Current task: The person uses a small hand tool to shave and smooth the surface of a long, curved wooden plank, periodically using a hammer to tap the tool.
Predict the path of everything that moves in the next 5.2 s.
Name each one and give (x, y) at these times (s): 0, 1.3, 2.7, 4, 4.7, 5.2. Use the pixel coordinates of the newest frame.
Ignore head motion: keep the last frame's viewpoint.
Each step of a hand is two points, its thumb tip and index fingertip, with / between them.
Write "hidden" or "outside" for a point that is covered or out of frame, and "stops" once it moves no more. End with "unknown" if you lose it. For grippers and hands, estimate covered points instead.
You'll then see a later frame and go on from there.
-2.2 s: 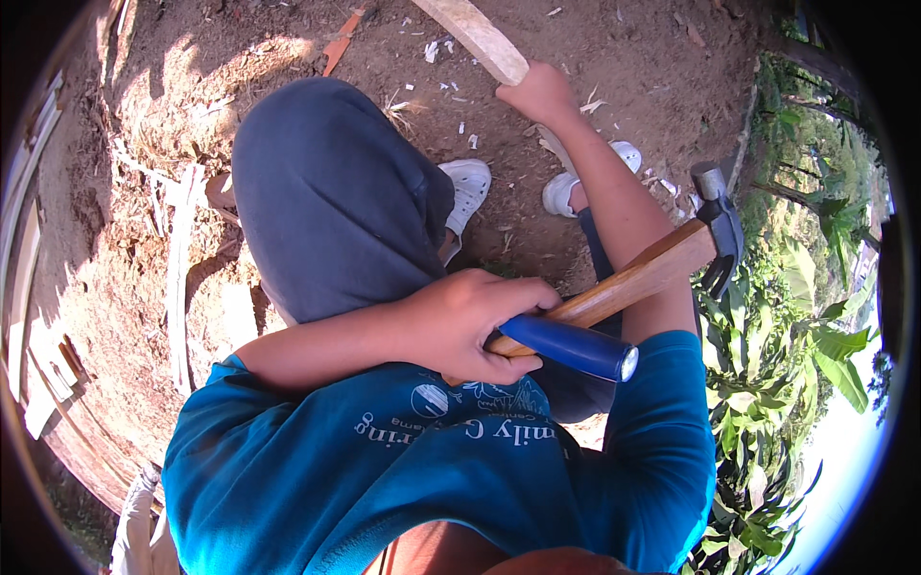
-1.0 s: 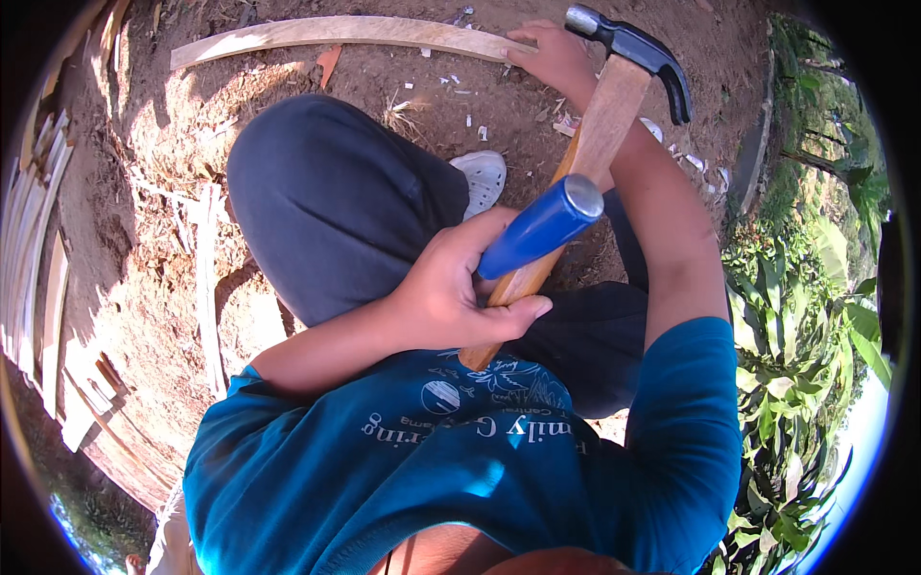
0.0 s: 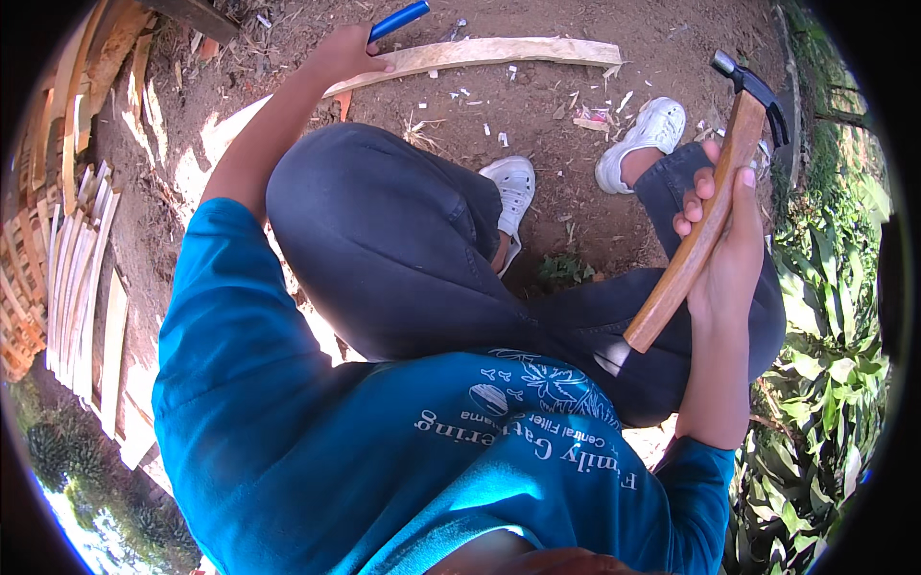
claw hammer with wooden handle: (717, 201) (726, 7) (634, 8) (603, 28) (535, 56) outside
chisel with blue handle: (383, 27) (302, 129) (368, 63) (372, 63) (363, 70) (379, 77)
left hand: (387, 69)/(369, 47) (296, 158)/(283, 142) outside (296, 27)/(305, 35) (294, 43)/(301, 52) (306, 40)/(313, 46)

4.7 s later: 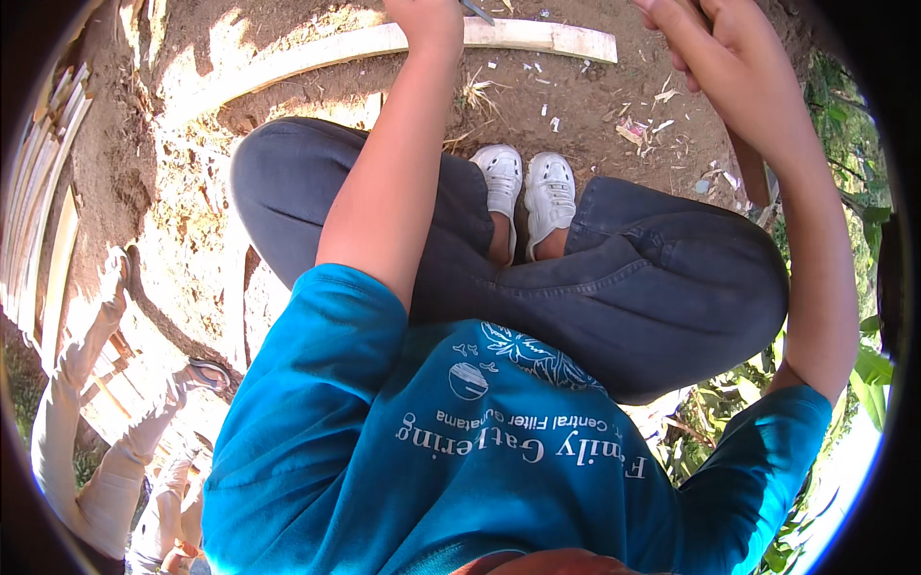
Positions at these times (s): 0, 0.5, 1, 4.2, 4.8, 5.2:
claw hammer with wooden handle: (740, 137) outside hidden (771, 199) (756, 96) (735, 129)
chisel with blue handle: (473, 9) (484, 24) (485, 23) (636, 104) (685, 74) (672, 64)
right hand: outside/(659, 20) outside outside (747, 36)/(759, 22) (735, 97)/(735, 84) (722, 127)/(711, 117)

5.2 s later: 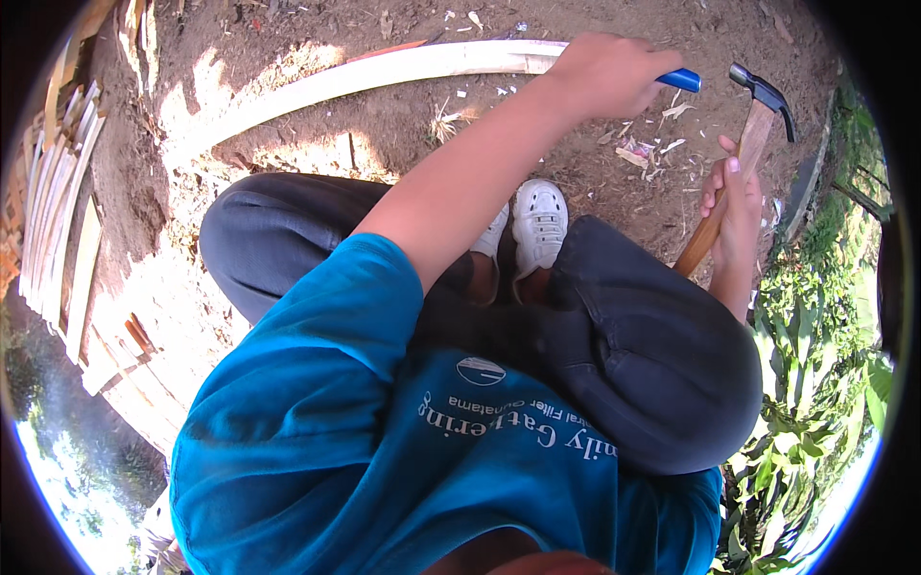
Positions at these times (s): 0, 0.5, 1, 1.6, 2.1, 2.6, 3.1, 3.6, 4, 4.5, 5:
claw hammer with wooden handle: (747, 155) (737, 157) (760, 168) (738, 172) (726, 172) (717, 168) (710, 168) (731, 174) (766, 184) (730, 173) (725, 168)
left hand: (663, 88)/(665, 70) (668, 87)/(662, 70) (669, 85)/(661, 68) (670, 92)/(661, 76) (665, 93)/(661, 79) (658, 89)/(653, 75) (652, 87)/(648, 76) (660, 85)/(656, 71) (658, 79)/(653, 65) (653, 81)/(648, 67) (649, 82)/(646, 69)
right hand: (730, 155)/(720, 139) (730, 168)/(715, 143) (760, 169)/(747, 144) (739, 170)/(731, 149) (727, 167)/(719, 149) (716, 161)/(709, 143) (709, 155)/(700, 139) (729, 158)/(722, 140) (761, 176)/(755, 153) (717, 163)/(710, 144) (713, 150)/(708, 136)

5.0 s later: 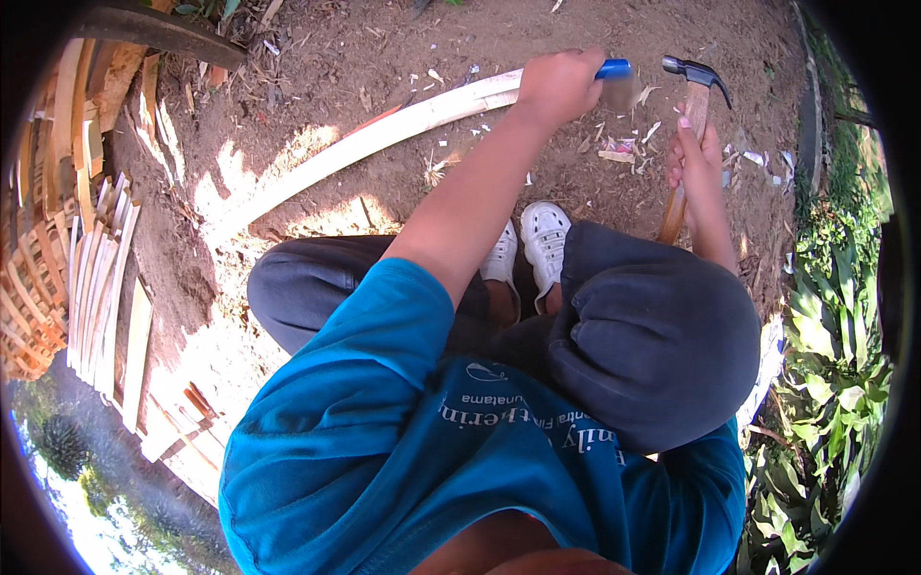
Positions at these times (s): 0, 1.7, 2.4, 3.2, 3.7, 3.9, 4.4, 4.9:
claw hammer with wooden handle: (692, 132) (689, 124) (729, 136) (703, 131) (725, 141) (721, 137) (714, 135) (716, 132)
chisel with blue handle: (603, 69) (589, 69) (610, 68) (605, 77) (622, 77) (617, 72) (605, 68) (615, 72)
left hand: (598, 79)/(591, 69) (584, 82)/(575, 72) (609, 82)/(599, 71) (606, 90)/(595, 81) (620, 91)/(611, 79) (613, 81)/(604, 67) (605, 79)/(595, 64) (609, 80)/(602, 68)
right hand: (672, 120)/(669, 108) (677, 110)/(668, 95) (723, 128)/(710, 110) (693, 128)/(683, 112) (718, 139)/(707, 119) (714, 137)/(703, 117) (710, 135)/(697, 114) (696, 127)/(688, 109)

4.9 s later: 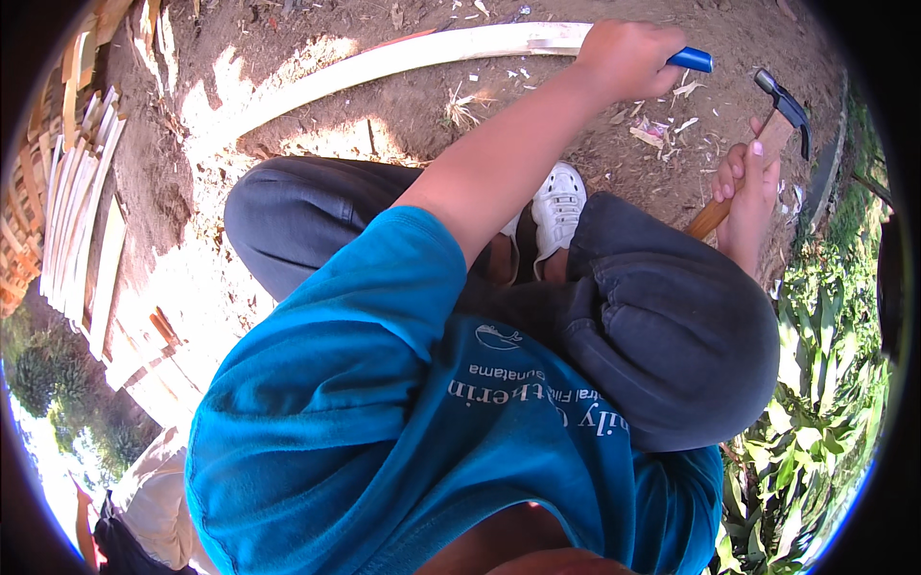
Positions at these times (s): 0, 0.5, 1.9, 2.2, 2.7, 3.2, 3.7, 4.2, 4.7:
claw hammer with wooden handle: (764, 149) (758, 148) (721, 134) (728, 131) (755, 142) (788, 161) (732, 142) (738, 138) (737, 132)
chisel with blue handle: (679, 57) (677, 64) (660, 58) (659, 59) (655, 62) (682, 69) (668, 63) (663, 53) (644, 52)
left hand: (670, 63)/(667, 49) (666, 71)/(666, 57) (652, 63)/(650, 54) (649, 61)/(649, 54) (641, 65)/(643, 56) (669, 71)/(669, 63) (655, 62)/(654, 56) (648, 56)/(648, 50) (627, 55)/(631, 48)
right hand: (748, 138)/(740, 118) (743, 133)/(736, 116) (718, 129)/(714, 113) (719, 126)/(716, 111) (746, 134)/(740, 116) (778, 150)/(773, 128) (722, 134)/(717, 117) (720, 121)/(717, 107) (726, 117)/(721, 101)

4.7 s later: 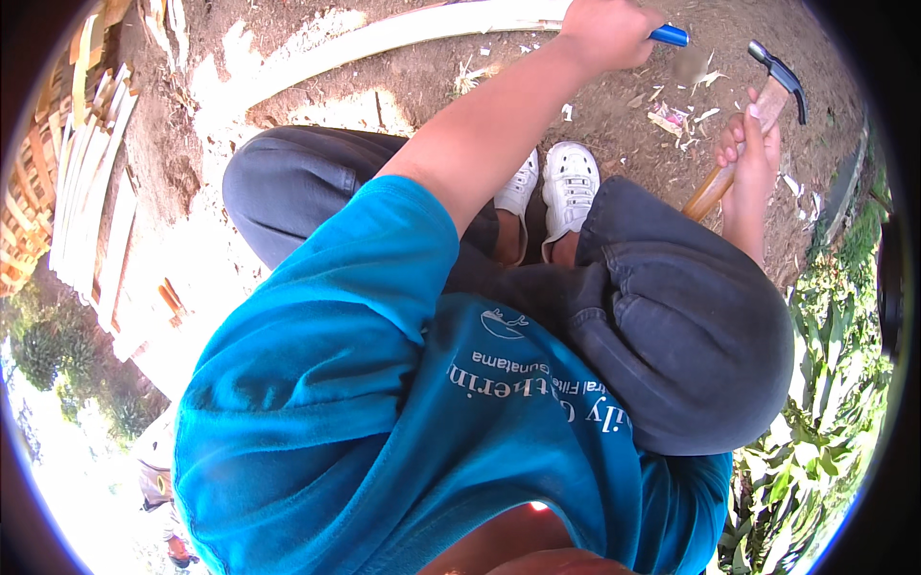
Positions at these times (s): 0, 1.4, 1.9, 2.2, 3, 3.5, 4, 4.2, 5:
claw hammer with wooden handle: (757, 122) (724, 123) (758, 136) (786, 157) (751, 131) (753, 128) (746, 127) (725, 110) (770, 138)
chisel with blue handle: (661, 33) (658, 41) (678, 44) (693, 43) (675, 38) (667, 36) (661, 32) (634, 33) (686, 38)
left hand: (643, 35)/(647, 28) (649, 46)/(651, 40) (658, 45)/(659, 38) (677, 46)/(680, 40) (660, 41)/(664, 34) (656, 40)/(662, 33) (644, 32)/(649, 26) (619, 34)/(623, 27) (666, 38)/(667, 32)
right hand: (745, 105)/(741, 89) (721, 116)/(715, 100) (744, 133)/(738, 112) (777, 146)/(771, 125) (729, 115)/(724, 99) (728, 112)/(723, 93) (722, 107)/(717, 90) (718, 105)/(711, 87) (759, 121)/(753, 103)

